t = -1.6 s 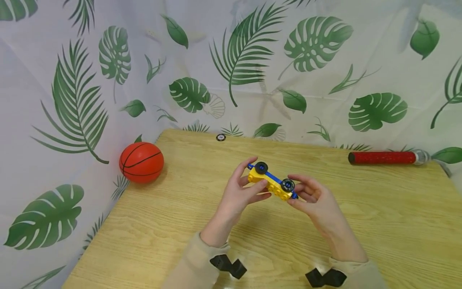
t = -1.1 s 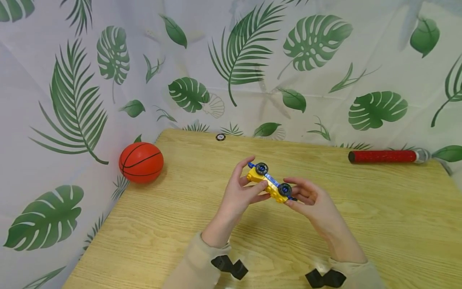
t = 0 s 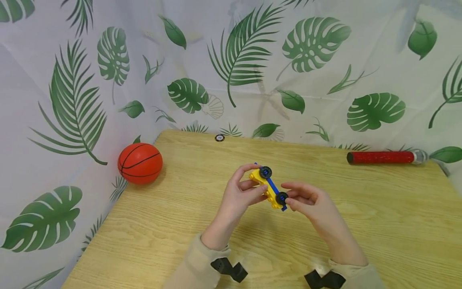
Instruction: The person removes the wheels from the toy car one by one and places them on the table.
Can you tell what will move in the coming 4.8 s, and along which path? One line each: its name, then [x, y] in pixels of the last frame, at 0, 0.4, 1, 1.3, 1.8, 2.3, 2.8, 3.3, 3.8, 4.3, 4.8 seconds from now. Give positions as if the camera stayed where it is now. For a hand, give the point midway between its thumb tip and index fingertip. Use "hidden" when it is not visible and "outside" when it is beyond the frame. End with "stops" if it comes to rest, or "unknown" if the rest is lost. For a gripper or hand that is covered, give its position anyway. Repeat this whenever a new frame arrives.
black toy wheel: [282, 197] [282, 200] [282, 201] [283, 202] [282, 203] [281, 205] [281, 205] [280, 205] [285, 200] [287, 198] [293, 195]
right hand: [286, 188] [284, 189] [284, 193] [284, 194] [283, 198] [283, 200] [283, 200] [283, 200] [285, 193] [287, 193] [293, 190]

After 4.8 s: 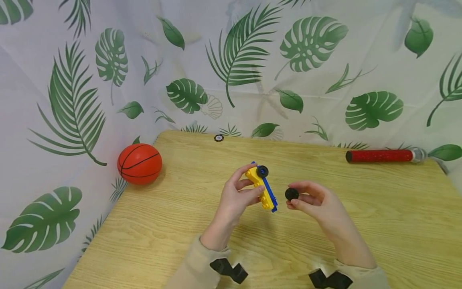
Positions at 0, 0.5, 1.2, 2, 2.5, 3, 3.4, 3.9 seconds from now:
black toy wheel: [292, 194] [299, 190] [322, 187] [340, 187] [341, 188] [343, 190] [337, 193] [334, 197]
right hand: [292, 190] [298, 186] [319, 182] [336, 182] [337, 184] [339, 186] [335, 189] [330, 191]

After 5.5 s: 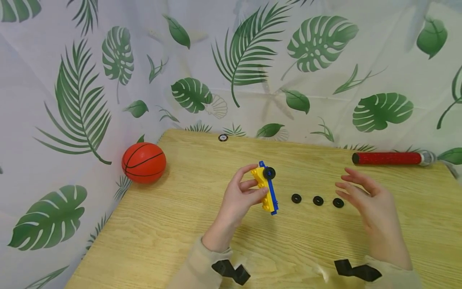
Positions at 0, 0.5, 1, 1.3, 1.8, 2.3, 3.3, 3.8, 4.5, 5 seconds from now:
yellow and blue toy car: [267, 189] [268, 190] [270, 192] [272, 193] [277, 197] [278, 200] stops
black toy wheel: [269, 173] [273, 176] [278, 179] [281, 181] [287, 186] [289, 188] stops
left hand: [267, 174] [268, 176] [271, 176] [274, 178] [280, 182] [282, 184] [285, 184] stops
right hand: [341, 173] [331, 172] [312, 174] [302, 174] [293, 178] [290, 181] [295, 184] [294, 184] stops

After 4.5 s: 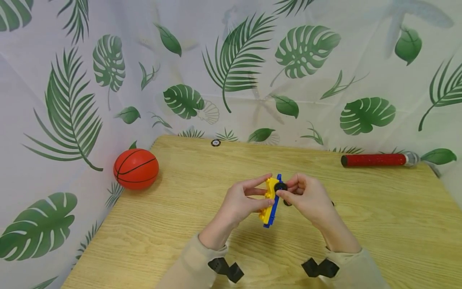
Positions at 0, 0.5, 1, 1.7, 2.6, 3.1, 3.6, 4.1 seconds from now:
yellow and blue toy car: [271, 201] [270, 204] [268, 207] [267, 199] [263, 196] [258, 196] stops
black toy wheel: [281, 189] [280, 191] [280, 191] [289, 182] [300, 178] [308, 180] [321, 181] [338, 183]
left hand: [276, 183] [277, 186] [275, 187] [272, 181] [269, 179] [263, 180] stops
right hand: [284, 187] [284, 190] [284, 189] [288, 177] [298, 175] [305, 176] [317, 178] [334, 180]

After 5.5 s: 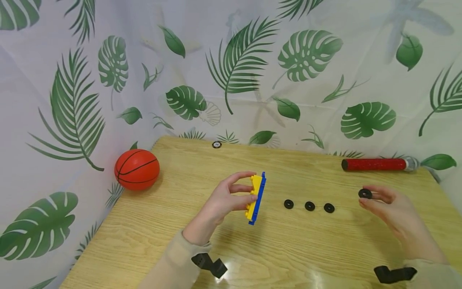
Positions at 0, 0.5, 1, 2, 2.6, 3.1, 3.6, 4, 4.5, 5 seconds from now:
black toy wheel: [365, 193] [362, 201] [360, 207] [357, 209] stops

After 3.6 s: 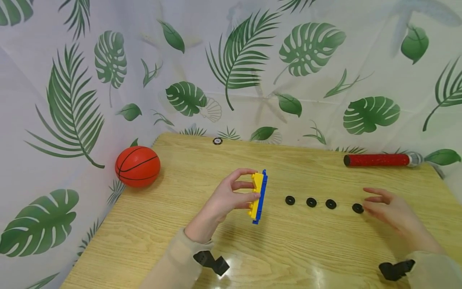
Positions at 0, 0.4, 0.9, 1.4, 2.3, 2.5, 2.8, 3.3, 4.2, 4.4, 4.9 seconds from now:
yellow and blue toy car: [258, 197] [256, 195] [255, 194] [255, 193] [264, 195] [266, 194] [267, 193] [273, 194] [278, 191] [278, 191] [275, 197]

